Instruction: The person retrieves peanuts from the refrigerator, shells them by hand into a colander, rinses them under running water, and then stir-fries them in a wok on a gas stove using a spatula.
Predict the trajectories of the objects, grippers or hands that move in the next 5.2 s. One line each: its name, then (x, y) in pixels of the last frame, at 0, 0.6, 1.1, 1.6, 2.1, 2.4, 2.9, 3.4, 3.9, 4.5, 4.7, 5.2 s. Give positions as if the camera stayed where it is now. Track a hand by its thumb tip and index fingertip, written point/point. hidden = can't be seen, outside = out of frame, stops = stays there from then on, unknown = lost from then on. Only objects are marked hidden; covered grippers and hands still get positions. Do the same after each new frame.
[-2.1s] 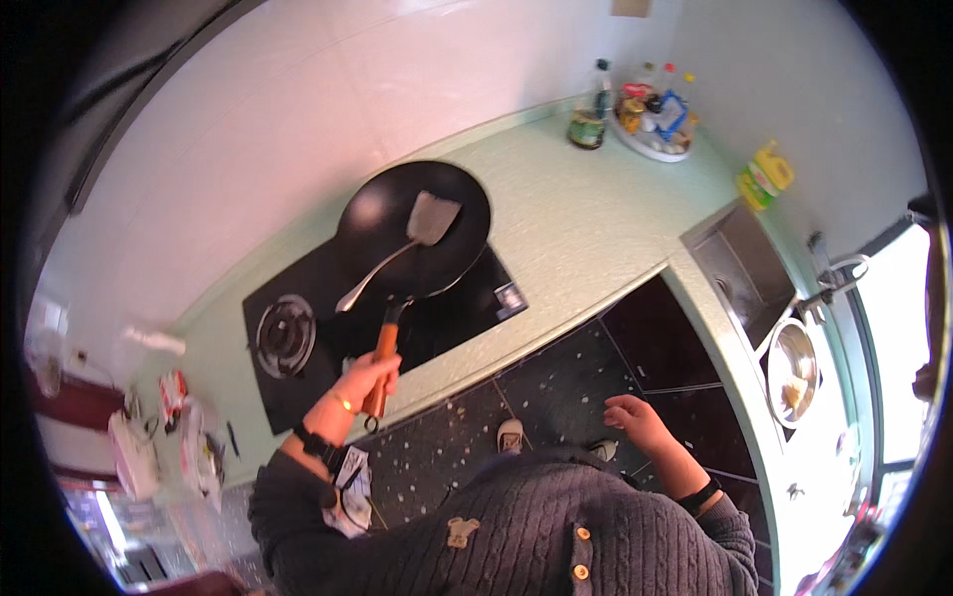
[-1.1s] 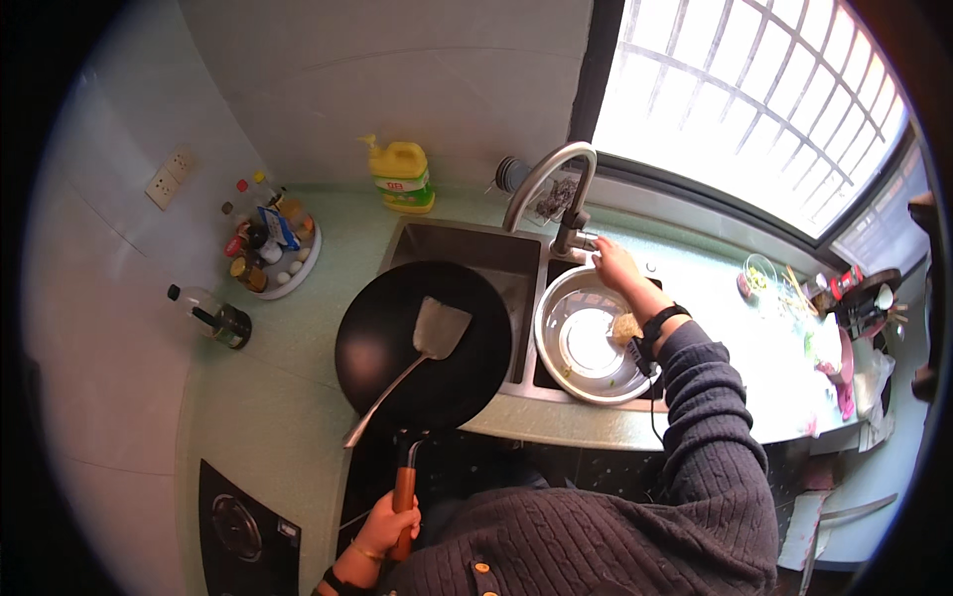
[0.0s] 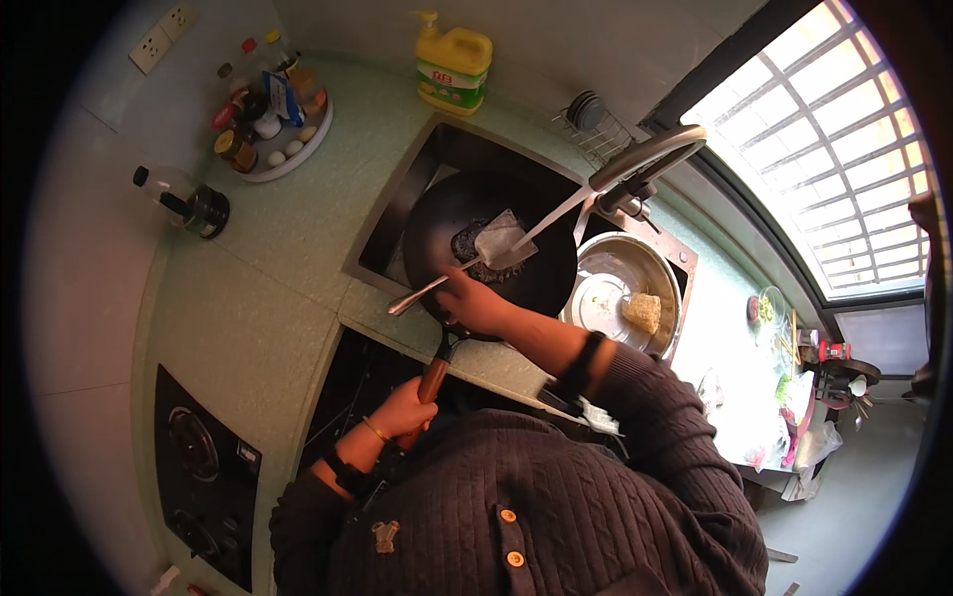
black wok with wooden handle: (490, 253) (479, 260) (481, 258) (494, 255) (486, 255) (485, 256) (468, 250) (452, 188) (434, 193) (418, 188) stops
metal spatula: (471, 264) (550, 296) (502, 308) (508, 279) (507, 274) (561, 288) (505, 311) (516, 294) (529, 295) stops
left hand: (437, 408)/(435, 396) (440, 403)/(435, 393) (438, 404)/(436, 391) (430, 409)/(429, 394) (437, 407)/(435, 391) (435, 405)/(434, 389) (431, 392)/(429, 384) (360, 341)/(356, 324) (333, 355)/(331, 334) (341, 363)/(335, 341) (341, 363)/(335, 342) (350, 367)/(343, 348)
right hand: (438, 297)/(438, 284) (619, 320)/(603, 306) (583, 338)/(564, 316) (660, 233)/(672, 240) (549, 338)/(553, 320) (628, 296)/(611, 286) (577, 325)/(572, 315) (569, 347)/(558, 341) (573, 353)/(563, 348) (573, 347)/(563, 343) (577, 348)/(566, 346) (579, 351)/(569, 348)

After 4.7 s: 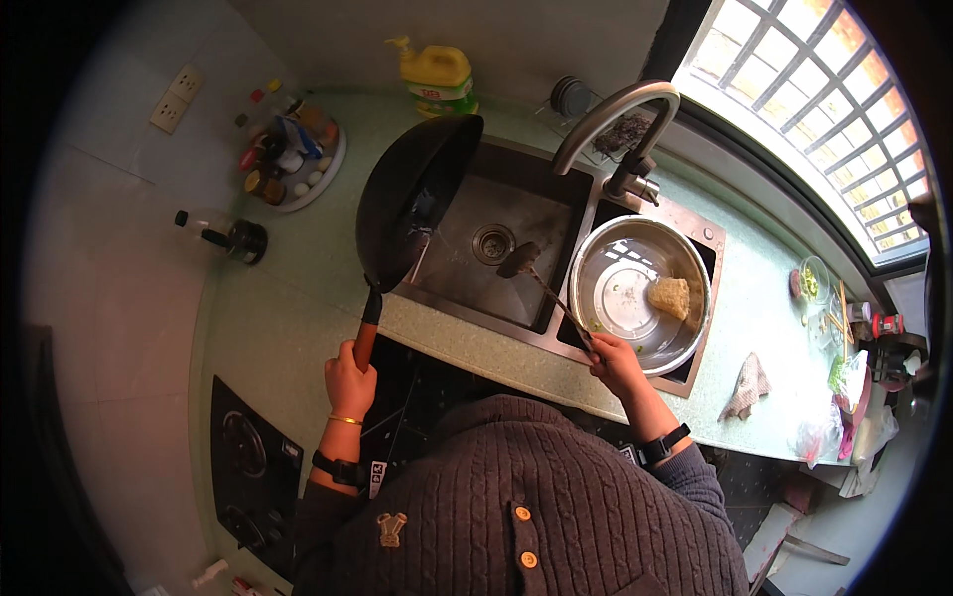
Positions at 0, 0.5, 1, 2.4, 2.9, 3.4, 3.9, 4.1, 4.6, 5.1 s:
black wok with wooden handle: (415, 200) (421, 200) (419, 199) (220, 454) stops
metal spatula: (546, 289) (546, 292) (562, 271) (228, 452) (241, 464) stops
left hand: (365, 363)/(358, 344) (373, 366)/(365, 349) (411, 377)/(400, 360) (287, 528)/(286, 519) (275, 538)/(276, 528) (268, 594)/(260, 589) unknown
right hand: (595, 340)/(585, 338) (597, 342)/(588, 340) (608, 353)/(600, 342) (253, 445)/(254, 449) (263, 468)/(265, 467) unknown

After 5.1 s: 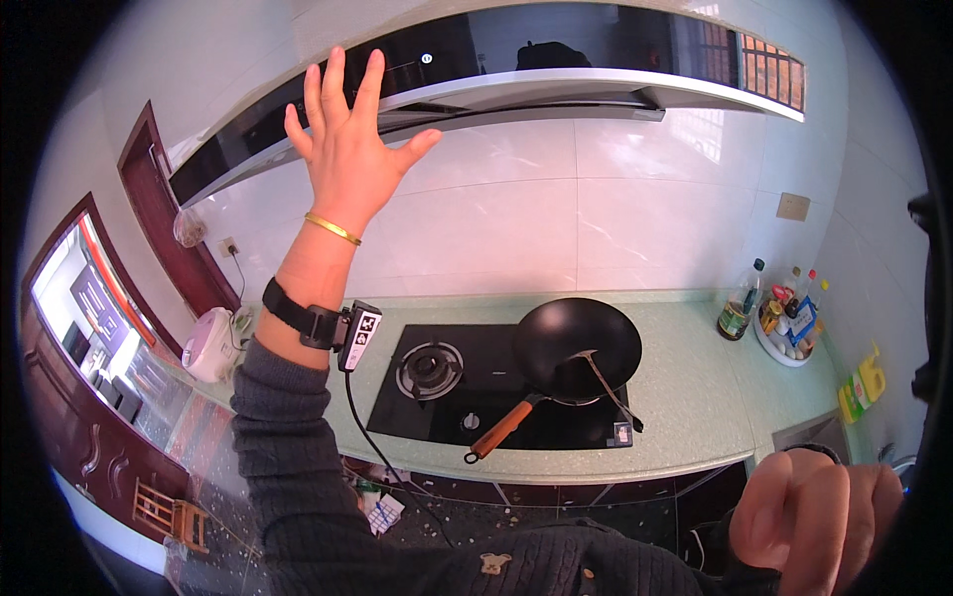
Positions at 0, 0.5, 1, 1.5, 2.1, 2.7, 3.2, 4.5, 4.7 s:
dark red cabinet door: (709, 499) (709, 499) (709, 499) (709, 499) (667, 493) (728, 525) stops
left hand: (441, 132)/(383, 57) (360, 141)/(294, 95) (357, 157)/(290, 109) (426, 437)/(407, 395) (473, 521)/(486, 513) (577, 512)/(598, 480) (585, 520)/(593, 488) (585, 525)/(594, 492) (594, 518)/(605, 488)

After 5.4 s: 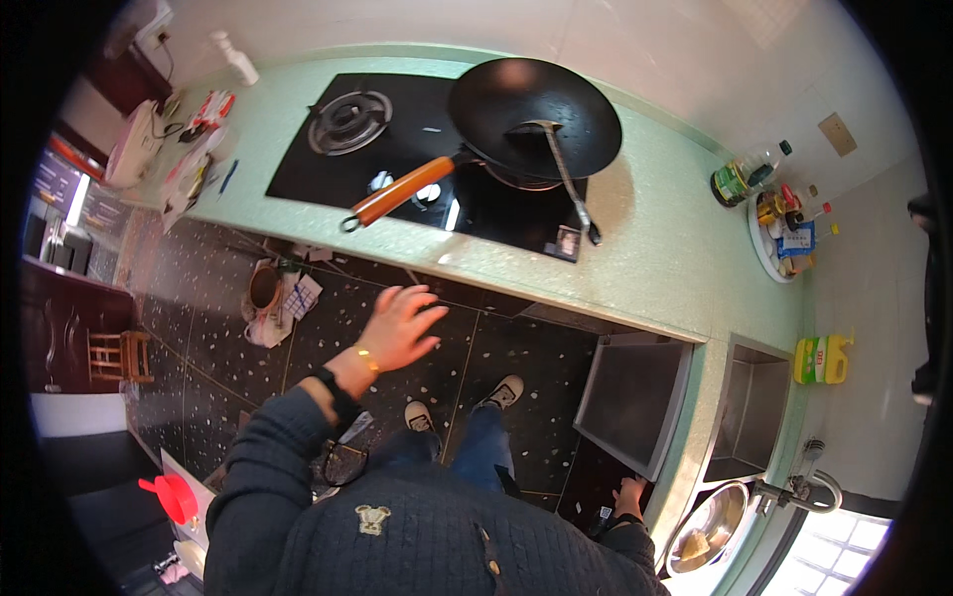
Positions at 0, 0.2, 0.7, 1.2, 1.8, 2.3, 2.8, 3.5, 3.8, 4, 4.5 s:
dark red cabinet door: (631, 402) (610, 397) (444, 342) (444, 342) (444, 342) (444, 342) hidden hidden hidden hidden hidden
silver stove knob: (427, 191) (427, 191) (432, 192) (442, 194) (458, 194) hidden hidden hidden hidden (394, 204) hidden
left hand: (430, 342)/(439, 310) (291, 363)/(282, 338) (241, 459)/(224, 445) (243, 478)/(228, 469) (249, 481)/(235, 472) (256, 496)/(240, 488) (246, 487)/(230, 478) (256, 505)/(240, 496) (254, 492)/(235, 481) (266, 500)/(248, 484) (175, 479)/(177, 492)
right hand: (620, 482)/(638, 468) (578, 463)/(582, 452) (448, 196)/(452, 194) (454, 193)/(459, 195) (465, 194)/(468, 199) (431, 246)/(438, 224) (401, 178)/(380, 196) (365, 150)/(359, 158) (379, 151)/(362, 161) (358, 244)/(354, 251) (248, 340)/(253, 339)

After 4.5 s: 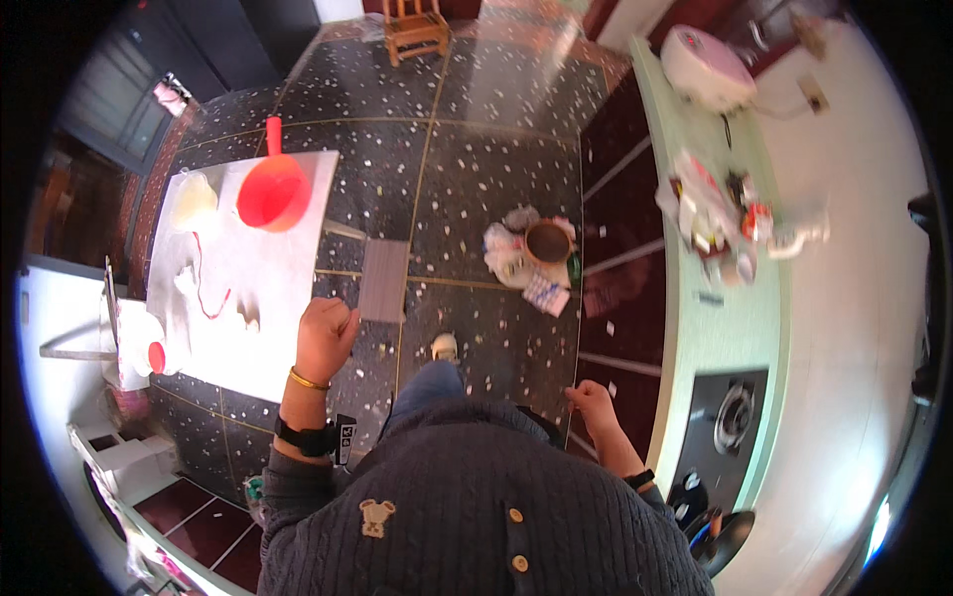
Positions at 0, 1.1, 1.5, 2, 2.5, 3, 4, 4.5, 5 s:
dark gray refrigerator door with shelves: (223, 45) (223, 45) (223, 45) (223, 45) (223, 45) outside outside (251, 3) outside
left hand: (353, 314)/(337, 329) (267, 62)/(264, 55) (232, 34)/(231, 29) (175, 63)/(174, 61) (120, 108)/(118, 106) (112, 99)/(112, 97) (141, 57)/(143, 54) (166, 37)/(168, 33) (184, 21)/(188, 15)
right hand: (570, 387)/(573, 398) (377, 45)/(372, 57) (323, 39)/(331, 49) (248, 57)/(253, 56) (185, 30)/(186, 27) (187, 19)/(191, 15) (168, 60)/(174, 54) (178, 50)/(191, 53) (184, 56)/(196, 58)

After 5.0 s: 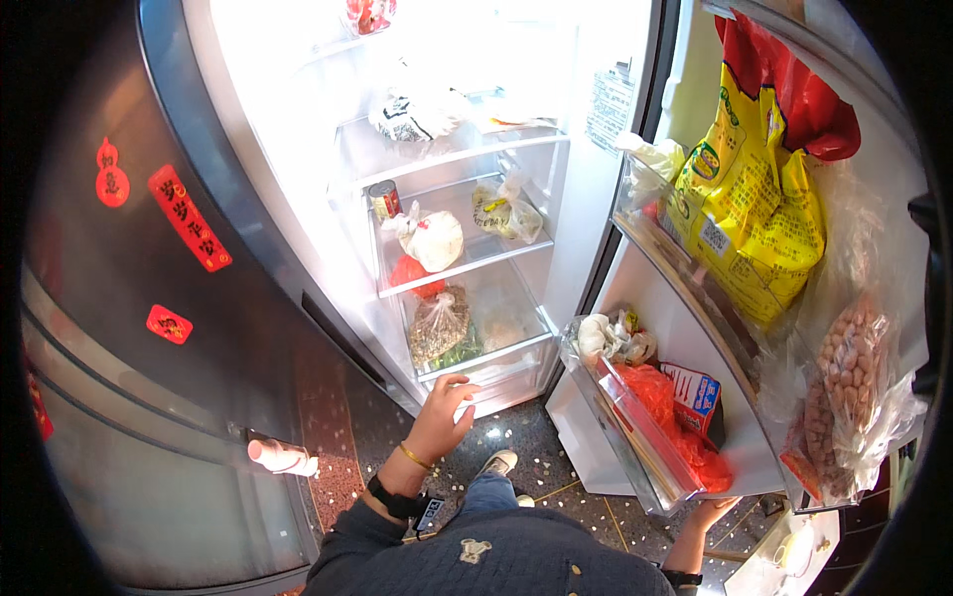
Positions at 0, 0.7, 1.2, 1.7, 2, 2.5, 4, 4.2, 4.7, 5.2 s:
dark gray refrigerator door with shelves: (737, 305) (740, 338) (743, 348) (823, 354) (823, 354) (818, 287) (510, 239) (510, 239) (510, 239) hidden
clear plastic bag of peanuts: (852, 372) (852, 372) (852, 372) (853, 365) (863, 403) (824, 416) (492, 582) outside outside outside
left hand: (471, 408)/(477, 389) (472, 342)/(486, 314) (533, 332)/(544, 305) (621, 366)/(643, 345) (666, 412)/(690, 397) (713, 491)/(773, 376) (493, 574)/(512, 579) outside outside outside
right hand: (734, 488)/(736, 477) (718, 495)/(726, 490) (724, 501)/(729, 494) (864, 431)/(892, 394) (923, 355)/(923, 360) (714, 553)/(748, 521) outside outside outside outside

